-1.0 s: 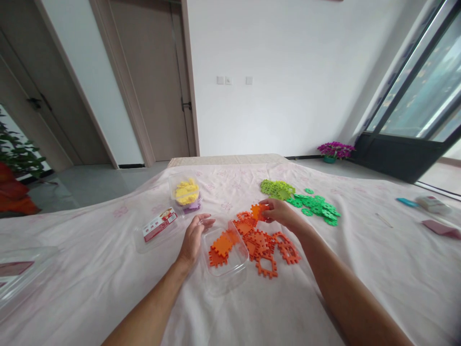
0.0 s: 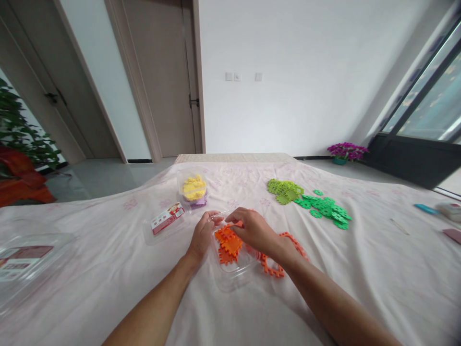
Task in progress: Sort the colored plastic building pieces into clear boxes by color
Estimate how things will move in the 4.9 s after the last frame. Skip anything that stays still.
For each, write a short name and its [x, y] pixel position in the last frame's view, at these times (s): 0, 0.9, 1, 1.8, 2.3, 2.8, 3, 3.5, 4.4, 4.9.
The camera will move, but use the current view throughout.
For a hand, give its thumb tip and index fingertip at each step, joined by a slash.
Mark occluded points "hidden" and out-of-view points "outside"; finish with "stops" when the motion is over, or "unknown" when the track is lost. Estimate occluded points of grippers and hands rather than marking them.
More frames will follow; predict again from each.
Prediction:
bunch of orange building pieces: hidden [248, 219] [249, 217] [253, 223] [258, 213] [256, 204] [240, 216] [226, 251] [230, 256] [230, 256]
right hand: [236, 227]/[224, 223] [254, 223]/[249, 213] [253, 218]/[249, 211] [252, 227]/[256, 219] [257, 210]/[258, 209] [254, 200]/[257, 200] [239, 212]/[238, 204] [234, 238]/[227, 238] [255, 223]/[251, 213] [255, 243]/[254, 225]

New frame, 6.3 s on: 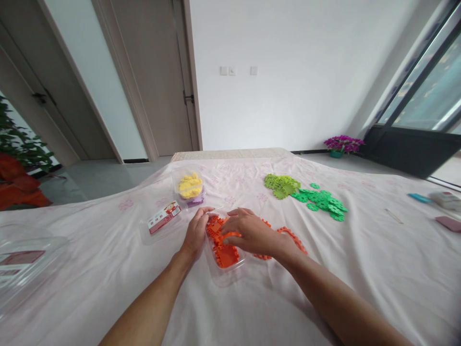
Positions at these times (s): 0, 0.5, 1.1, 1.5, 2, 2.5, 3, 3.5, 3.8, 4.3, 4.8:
clear plastic box with orange pieces: [226, 250] [227, 247] [227, 247] [227, 246] [230, 242] [230, 241] [229, 242] [230, 245] [230, 243] [230, 241] [228, 239]
bunch of orange lattice pieces: [262, 230] [262, 230] [258, 225] [256, 206] [234, 218] [232, 228] [232, 248] [232, 248] [232, 248] [232, 248] hidden
orange lattice piece: hidden hidden hidden hidden hidden hidden [225, 231] [225, 232] [240, 217] stops
left hand: [209, 215]/[214, 211] [205, 215]/[209, 209] [205, 215]/[210, 210] [205, 215]/[210, 210] [205, 217]/[210, 210] [205, 216]/[210, 210] [206, 217]/[211, 210] [207, 218]/[213, 211] [206, 219]/[212, 211] [204, 219]/[208, 209] [201, 218]/[204, 207]
right hand: [226, 239]/[222, 239] [261, 220]/[259, 210] [261, 234]/[262, 224] [257, 207]/[261, 208] [238, 221]/[237, 220] [234, 230]/[228, 215] [235, 234]/[228, 235] [234, 226]/[235, 228] [248, 211]/[251, 215] [256, 215]/[259, 219] [250, 218]/[243, 218]

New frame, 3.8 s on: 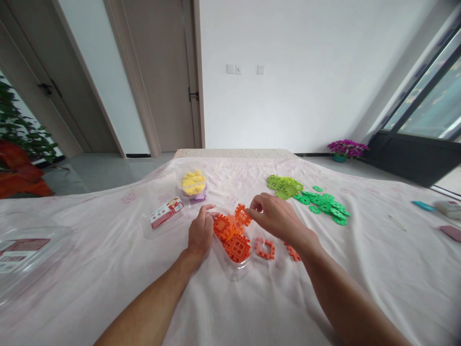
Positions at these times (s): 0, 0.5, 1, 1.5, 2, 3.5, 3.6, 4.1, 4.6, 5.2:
orange square frame piece: [264, 249] [264, 249] [264, 249] [264, 249] [265, 249] [240, 229] [239, 229] hidden hidden hidden
orange square lattice pieces: [293, 252] [293, 252] [293, 252] [293, 252] [293, 252] [293, 252] [293, 252] [293, 252] [292, 244] [255, 205]
left hand: [209, 216]/[214, 208] [206, 216]/[210, 206] [204, 214]/[207, 204] [204, 215]/[207, 204] [202, 214]/[204, 203] [209, 213]/[212, 204] [209, 213]/[211, 204] [203, 212]/[205, 202] [204, 212]/[207, 203] [212, 211]/[215, 205]
right hand: [252, 210]/[254, 214] [259, 214]/[262, 218] [254, 217]/[246, 216] [253, 215]/[251, 219] [267, 255]/[262, 240] [247, 229]/[244, 229] [247, 229]/[243, 229] [292, 235]/[281, 216] [291, 243]/[286, 233] [257, 200]/[258, 201]

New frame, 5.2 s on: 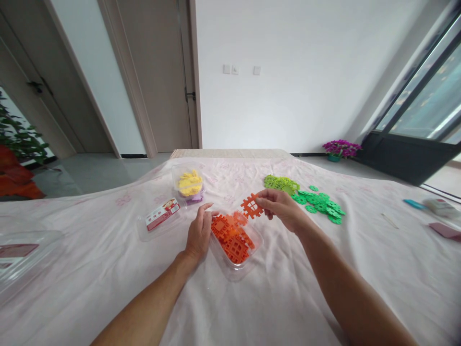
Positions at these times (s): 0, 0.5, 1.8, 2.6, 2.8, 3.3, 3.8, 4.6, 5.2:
clear lid with red label: [162, 215] [162, 215] [162, 215] [162, 215] [162, 215] [162, 215] [162, 215] [163, 214] [242, 238]
orange square lattice pieces: [252, 206] [228, 229] hidden hidden hidden hidden hidden hidden hidden
left hand: [209, 212]/[213, 206] [210, 216]/[213, 206] [208, 216]/[211, 206] [208, 213]/[212, 205] [208, 212]/[213, 206] [207, 212]/[212, 206] [170, 198]/[170, 186] [164, 231]/[168, 204] [219, 261]/[247, 226]
right hand: [254, 200]/[255, 202] [245, 210]/[243, 204] [231, 221]/[222, 222] [233, 220]/[226, 223] [233, 223]/[226, 228] [234, 222]/[226, 224] [246, 206]/[241, 207] [248, 213]/[242, 212] [248, 212]/[243, 214]

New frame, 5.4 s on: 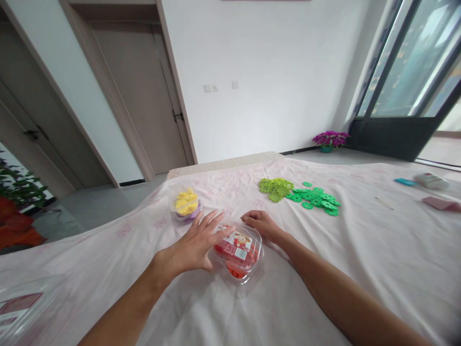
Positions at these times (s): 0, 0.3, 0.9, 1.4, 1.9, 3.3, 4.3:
clear plastic box with orange pieces: [238, 263] [238, 263] [236, 259] [238, 253] [237, 255] [236, 255] [214, 200]
clear lid with red label: [236, 245] [234, 245] [235, 249] [238, 242] [236, 242] [235, 243] [212, 192]
left hand: [212, 265]/[234, 231] [198, 237]/[200, 224] [211, 226]/[213, 233] [212, 248]/[207, 261] [213, 225]/[207, 236] [214, 235]/[209, 241] unknown
right hand: [243, 218]/[241, 222] [244, 215]/[241, 224] [261, 250]/[260, 262] [251, 218]/[253, 227] [260, 233]/[263, 246] [268, 231]/[255, 237] [259, 244]/[254, 239]

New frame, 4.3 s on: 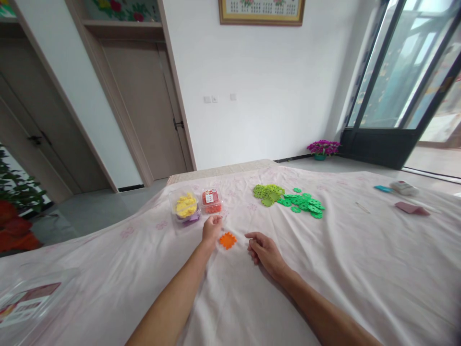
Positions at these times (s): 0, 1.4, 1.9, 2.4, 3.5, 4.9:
solid orange square piece: [228, 240] [99, 256] [102, 251] stops
empty clear plastic box: [32, 311] [32, 311] [32, 311] hidden [248, 241] [229, 246]
clear lid with dark red label: [29, 301] [29, 301] [29, 301] hidden [248, 226] [176, 274]
right hand: [249, 242]/[245, 238] [244, 250]/[239, 247] [245, 250]/[239, 248] [246, 252]/[239, 250] [266, 222]/[262, 211] [303, 198]/[292, 192]

